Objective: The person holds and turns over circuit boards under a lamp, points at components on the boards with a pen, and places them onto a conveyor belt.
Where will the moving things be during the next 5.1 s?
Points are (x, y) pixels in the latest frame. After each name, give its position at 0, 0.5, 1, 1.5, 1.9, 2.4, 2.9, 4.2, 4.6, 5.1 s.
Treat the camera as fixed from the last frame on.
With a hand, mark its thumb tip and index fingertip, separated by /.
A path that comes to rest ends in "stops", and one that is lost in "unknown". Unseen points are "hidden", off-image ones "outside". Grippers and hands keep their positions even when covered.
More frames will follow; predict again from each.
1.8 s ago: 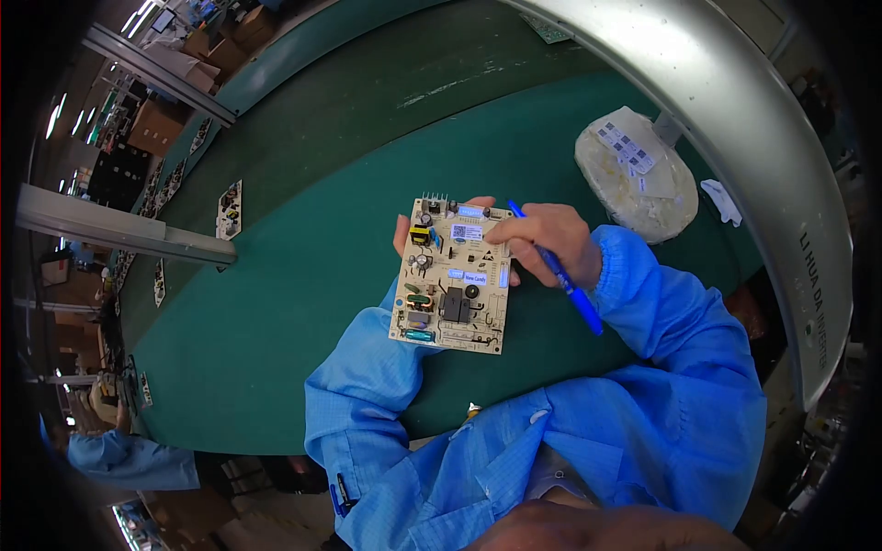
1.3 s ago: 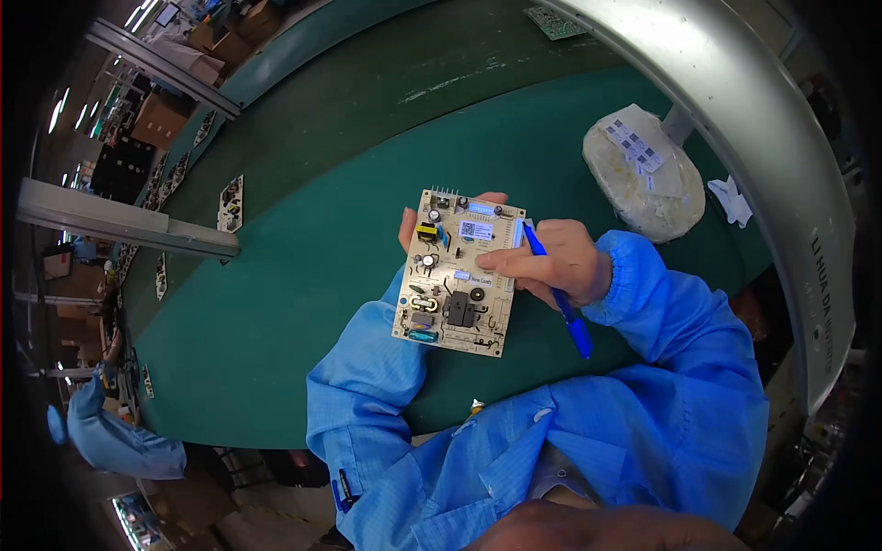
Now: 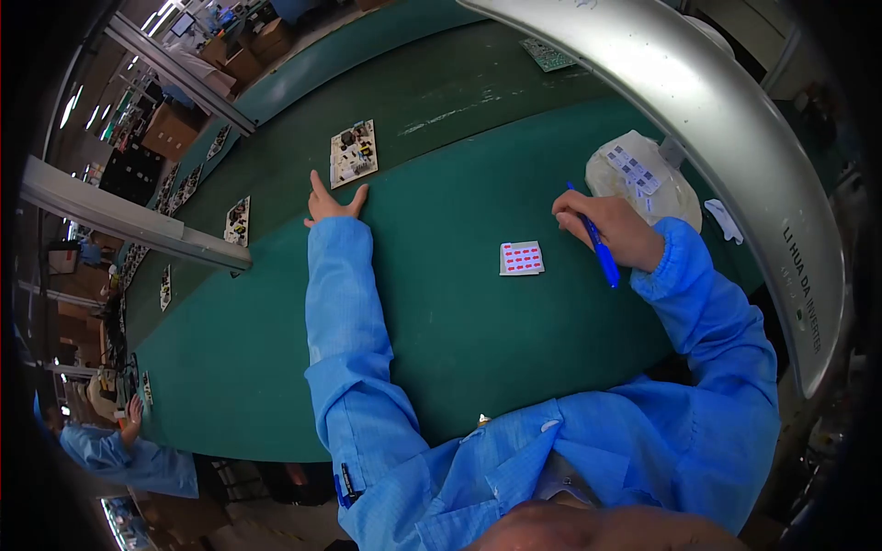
beige circuit board with green underside: (547, 54) (547, 54) (547, 54) (524, 42) (482, 123) (605, 218) (592, 203) (611, 199) (618, 192) (631, 182)
blue marker pen: (594, 237) (521, 98) (535, 68) (550, 61) (503, 140) (651, 238) (658, 233) (677, 221) (676, 222) (688, 216)
left hand: (369, 187)/(313, 171) (377, 167)/(315, 154) (381, 165)/(325, 133) (381, 155)/(327, 136) (441, 197)/(382, 130) (533, 303)/(477, 172) (538, 291)/(474, 173) (571, 284)/(520, 169) (579, 274)/(528, 159) (586, 265)/(540, 153)
right hand: (563, 221)/(562, 212) (515, 94)/(523, 86) (518, 73)/(552, 31) (516, 70)/(548, 34) (502, 169)/(470, 88) (609, 271)/(636, 170) (611, 278)/(649, 175) (635, 261)/(666, 154) (635, 262)/(663, 165) (644, 246)/(680, 154)

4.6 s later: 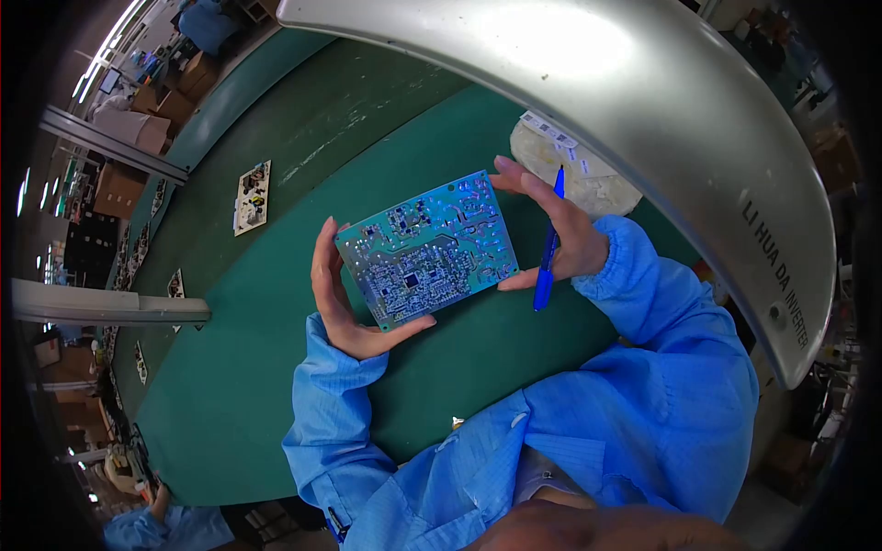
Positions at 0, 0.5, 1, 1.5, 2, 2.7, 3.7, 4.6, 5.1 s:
beige circuit board with green underside: (427, 251) (437, 239) (445, 232) (454, 228) (458, 225) (479, 202) (526, 196) (507, 146) (554, 183)
blue marker pen: (550, 240) (561, 233) (570, 227) (570, 219) (570, 214) (590, 199) (612, 165) (557, 160) (571, 180)
left hand: (433, 324)/(328, 239) (442, 311)/(337, 230) (449, 306)/(341, 242) unknown
right hand: (513, 287)/(513, 181) (519, 270)/(528, 166) (526, 265)/(541, 169) (528, 253)/(546, 161) (531, 251)/(540, 154) (548, 246)/(560, 139) (568, 158)/(575, 118) (529, 195)/(538, 100) (549, 221)/(532, 120)

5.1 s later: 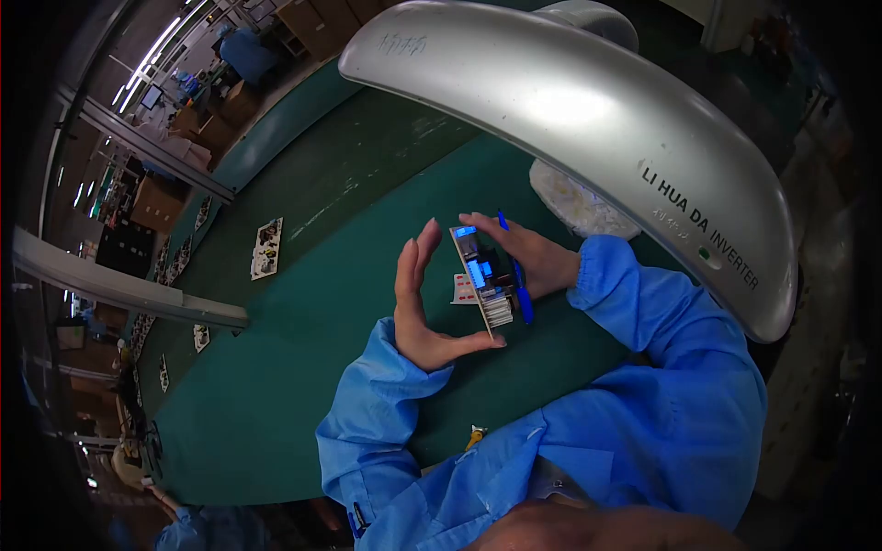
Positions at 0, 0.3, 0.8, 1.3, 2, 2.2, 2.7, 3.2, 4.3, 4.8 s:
beige circuit board with green underside: (482, 278) (484, 284) (482, 274) (481, 256) (473, 251) (475, 250) (468, 268) (474, 264) (499, 256) (506, 249)
blue marker pen: (515, 267) (520, 273) (536, 272) (550, 262) (564, 239) (568, 237) (576, 259) (582, 258) (611, 227) (613, 220)
left hand: (499, 345)/(410, 235) (505, 352)/(416, 235) (501, 335)/(428, 217) (478, 290)/(419, 208) (392, 243)/(434, 203) (384, 236)/(441, 202) (377, 241)/(449, 194) (385, 235)/(460, 185) (416, 216)/(481, 186) (423, 211)/(487, 186)
right hand: (498, 303)/(474, 215) (504, 313)/(475, 224) (523, 319)/(488, 221) (538, 319)/(500, 203) (539, 288)/(515, 186) (538, 276)/(522, 180) (543, 293)/(527, 213) (552, 294)/(535, 222) (606, 231)/(564, 199) (610, 221)/(568, 194)

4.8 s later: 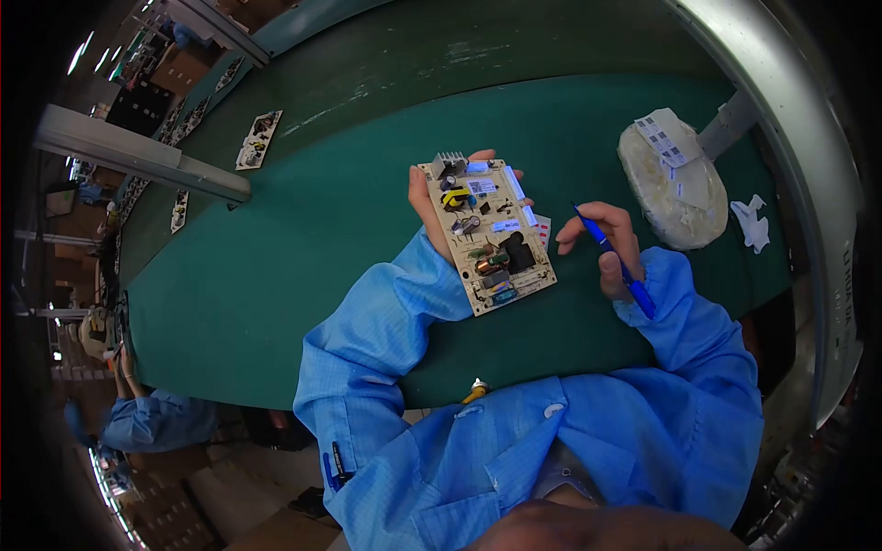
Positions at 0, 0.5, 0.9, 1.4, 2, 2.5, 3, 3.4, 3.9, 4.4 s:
beige circuit board with green underside: (485, 234) (504, 227) (539, 194) (559, 166) (534, 227) (546, 231) (555, 230) (564, 227) (573, 221) (587, 222)
blue marker pen: (613, 262) (624, 256) (634, 237) (645, 211) (641, 249) (656, 261) (664, 257) (670, 257) (675, 253) (712, 218)
left hand: (406, 162)/(492, 154) (419, 159)/(502, 155) (440, 153)/(514, 162) (467, 135)/(526, 161) (455, 143)/(545, 140) (473, 146)/(578, 149) (484, 145)/(587, 149) (496, 140)/(593, 147) (501, 133)/(599, 142) (511, 130)/(614, 143)
right hand: (608, 265)/(579, 205) (619, 259)/(589, 200) (627, 229)/(604, 177) (640, 194)/(619, 157) (626, 275)/(609, 222) (641, 291)/(626, 236) (649, 287)/(636, 231) (648, 263)/(646, 225) (649, 243)/(653, 221) (675, 208)/(668, 198)

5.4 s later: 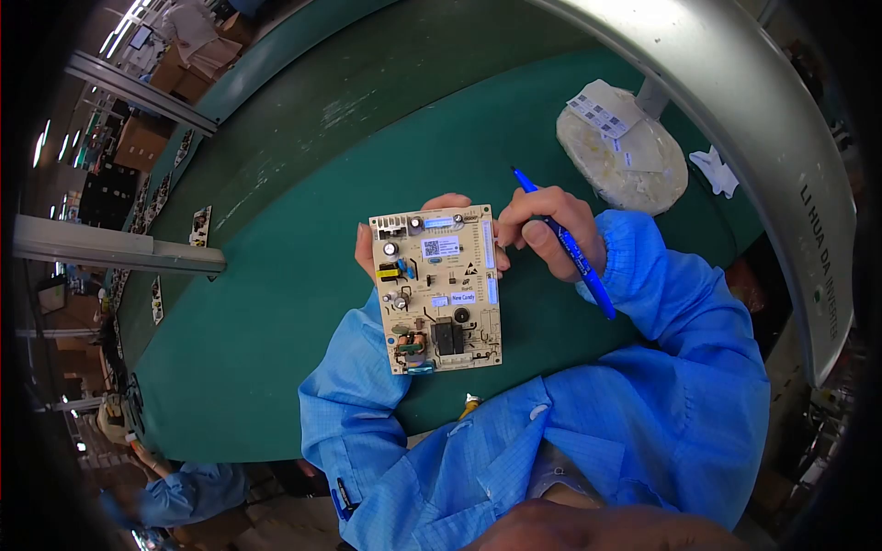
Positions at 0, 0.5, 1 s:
blue marker pen: (564, 242) (581, 240) (587, 233)
right hand: (529, 234)/(506, 220) (544, 229)/(522, 221) (551, 219)/(531, 217)

